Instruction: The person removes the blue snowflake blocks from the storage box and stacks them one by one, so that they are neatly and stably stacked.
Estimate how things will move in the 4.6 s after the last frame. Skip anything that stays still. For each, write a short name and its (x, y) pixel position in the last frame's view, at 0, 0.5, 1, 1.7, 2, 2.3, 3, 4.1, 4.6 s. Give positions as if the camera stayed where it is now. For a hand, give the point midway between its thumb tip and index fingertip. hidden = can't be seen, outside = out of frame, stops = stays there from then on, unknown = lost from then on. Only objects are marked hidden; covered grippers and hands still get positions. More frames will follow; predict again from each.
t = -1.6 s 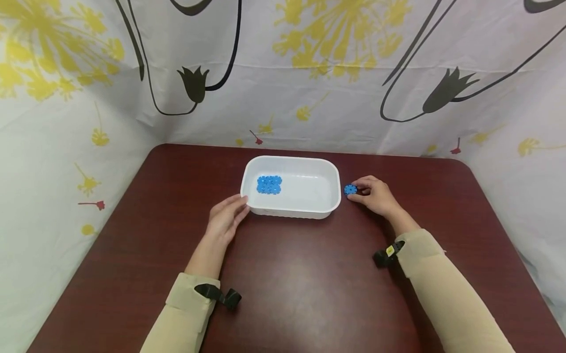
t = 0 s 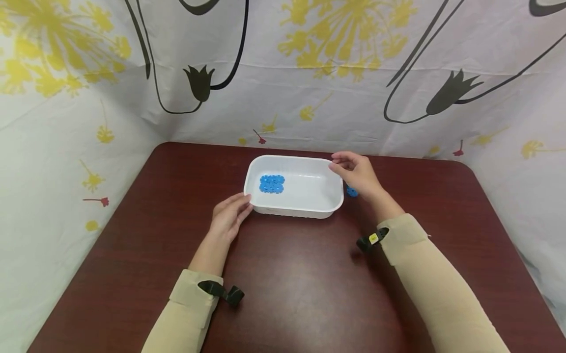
right hand: (336, 161) (317, 163) (299, 168) (281, 173) (278, 177) (283, 181) (282, 188) (288, 185) (289, 189)

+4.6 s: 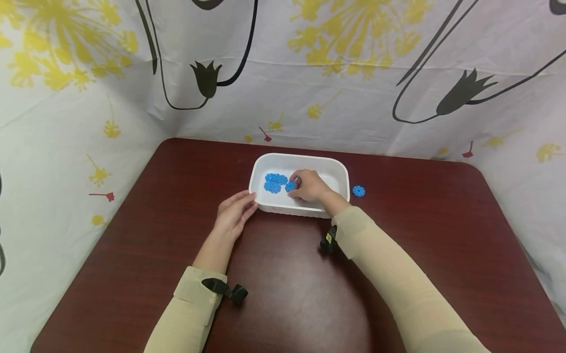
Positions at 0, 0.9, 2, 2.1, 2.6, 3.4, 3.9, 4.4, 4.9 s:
blue snowflake block: (291, 186) (297, 179) (316, 170) (318, 169) (335, 165) (360, 174) (363, 182) (362, 186) (360, 188)
right hand: (294, 188) (300, 180) (319, 172) (322, 171) (338, 168) (363, 175) (366, 182) (366, 187) (365, 190)

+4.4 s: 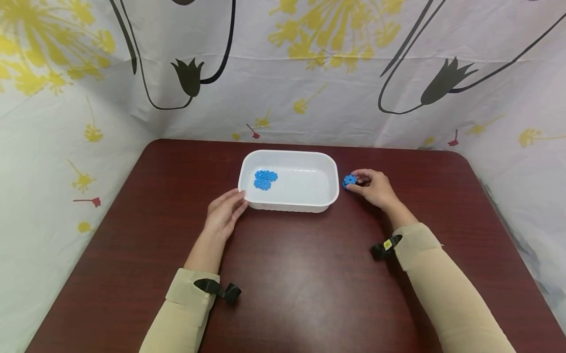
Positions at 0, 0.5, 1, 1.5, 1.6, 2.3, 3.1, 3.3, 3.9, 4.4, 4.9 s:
right hand: (355, 180) (354, 183) (354, 184) (354, 168) (354, 166) (336, 153) (308, 155) (302, 156) (288, 161) (279, 162) (275, 163)

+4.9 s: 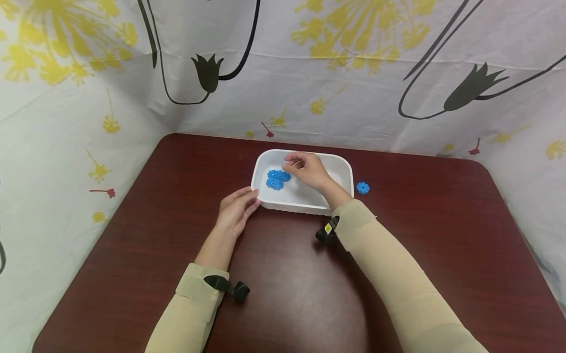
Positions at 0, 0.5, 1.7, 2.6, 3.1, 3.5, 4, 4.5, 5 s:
blue snowflake block: (286, 176) (286, 176) (287, 175) (291, 173) (301, 172) (311, 171) (322, 169) (332, 164) (344, 163)
right hand: (289, 163) (291, 173) (292, 177) (295, 175) (305, 174) (315, 174) (327, 171) (336, 166) (349, 164)

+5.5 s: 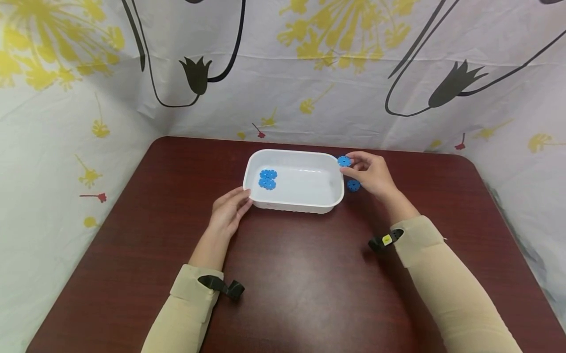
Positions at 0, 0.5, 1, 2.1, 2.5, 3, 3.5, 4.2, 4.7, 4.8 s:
blue snowflake block: (344, 162) (351, 168) (355, 177) (354, 184) stops
right hand: (348, 163) (356, 168) (360, 177) (360, 182) (358, 162) (335, 155) (311, 157) (282, 165) (274, 169) (273, 170)

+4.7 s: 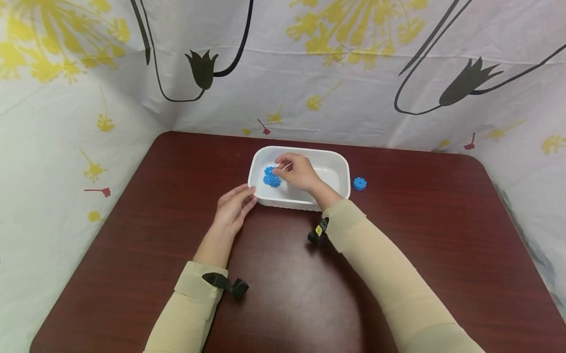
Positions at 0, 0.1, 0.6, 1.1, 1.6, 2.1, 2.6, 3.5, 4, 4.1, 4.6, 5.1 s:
blue snowflake block: (275, 181) (275, 181) (275, 181) (275, 181) (276, 182) (278, 182) (281, 180) (290, 177) (299, 171) (301, 171) (318, 164) (335, 161)
right hand: (279, 167) (279, 168) (280, 177) (280, 180) (281, 182) (283, 184) (285, 180) (293, 179) (301, 174) (304, 173) (320, 166) (337, 162)

